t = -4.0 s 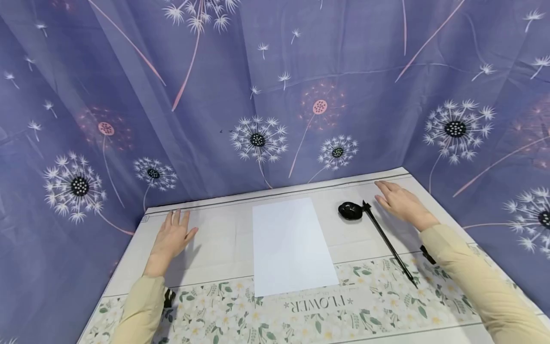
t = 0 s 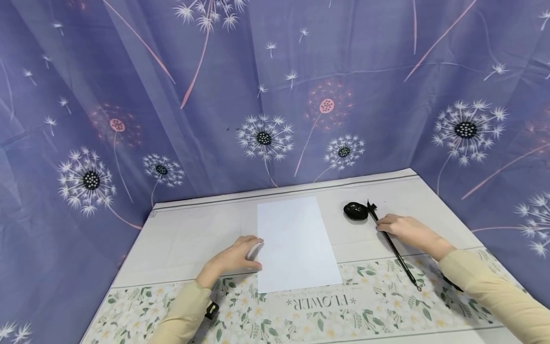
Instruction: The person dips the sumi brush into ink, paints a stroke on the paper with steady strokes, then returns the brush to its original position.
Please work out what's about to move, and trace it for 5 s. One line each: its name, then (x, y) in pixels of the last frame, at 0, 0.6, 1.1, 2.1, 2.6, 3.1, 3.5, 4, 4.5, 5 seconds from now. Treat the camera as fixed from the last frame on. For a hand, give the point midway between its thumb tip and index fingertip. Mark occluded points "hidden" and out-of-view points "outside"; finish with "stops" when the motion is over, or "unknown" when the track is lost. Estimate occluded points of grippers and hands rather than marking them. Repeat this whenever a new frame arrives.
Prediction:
dark-handled sumi brush: (393, 244) (386, 242) (374, 223) (374, 184) (383, 181) stops
right hand: (387, 230) (385, 229) (374, 213) (370, 194) (373, 192) (376, 194) (376, 192) (377, 192) (375, 193) (371, 193)

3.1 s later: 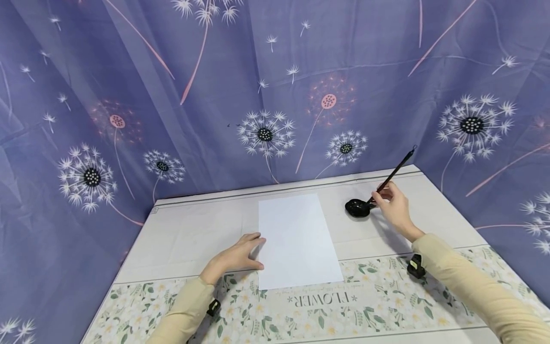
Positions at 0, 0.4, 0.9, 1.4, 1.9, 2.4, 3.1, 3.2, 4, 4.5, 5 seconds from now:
dark-handled sumi brush: (388, 178) (388, 178) (389, 177) (388, 178) (387, 179) (384, 178) (389, 169) (388, 169) (379, 164) (371, 164) (361, 164)
right hand: (378, 191) (378, 189) (380, 189) (378, 191) (374, 190) (376, 187) (380, 177) (379, 177) (368, 175) (360, 174) (349, 174)

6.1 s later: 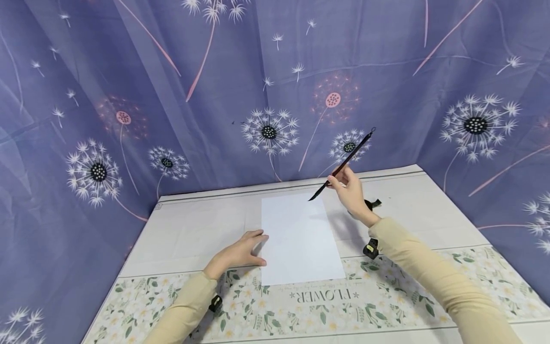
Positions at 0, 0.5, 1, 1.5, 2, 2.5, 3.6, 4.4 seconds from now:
dark-handled sumi brush: (342, 165) (333, 168) (323, 170) (314, 174) (307, 178) (302, 184) (294, 192) (302, 191)
right hand: (333, 176) (324, 178) (316, 180) (307, 185) (301, 189) (296, 195) (289, 204) (299, 201)

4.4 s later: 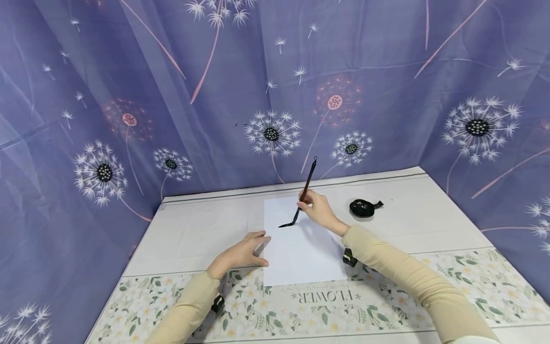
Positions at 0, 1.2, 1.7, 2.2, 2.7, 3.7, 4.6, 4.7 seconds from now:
dark-handled sumi brush: (304, 192) (320, 188) (322, 186) (327, 182) (328, 181) (351, 178) (373, 174) (375, 174)
right hand: (301, 202) (319, 198) (321, 194) (323, 190) (323, 190) (342, 187) (361, 180) (362, 179)

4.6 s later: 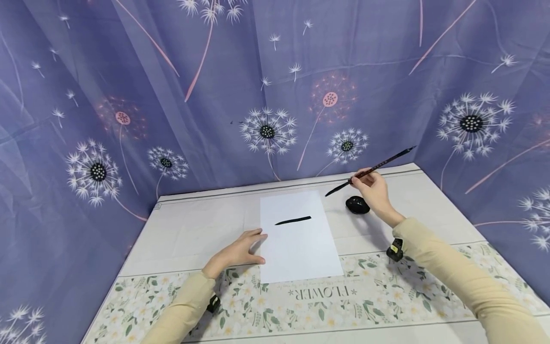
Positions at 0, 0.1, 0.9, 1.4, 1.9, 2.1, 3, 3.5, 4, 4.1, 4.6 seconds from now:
dark-handled sumi brush: (369, 171) (371, 171) (381, 178) (378, 193) (376, 202) (377, 207) (381, 214) (383, 218) (385, 223) (384, 223) hidden
right hand: (357, 177) (358, 177) (365, 178) (370, 185) (373, 194) (373, 198) (379, 208) (380, 212) stops

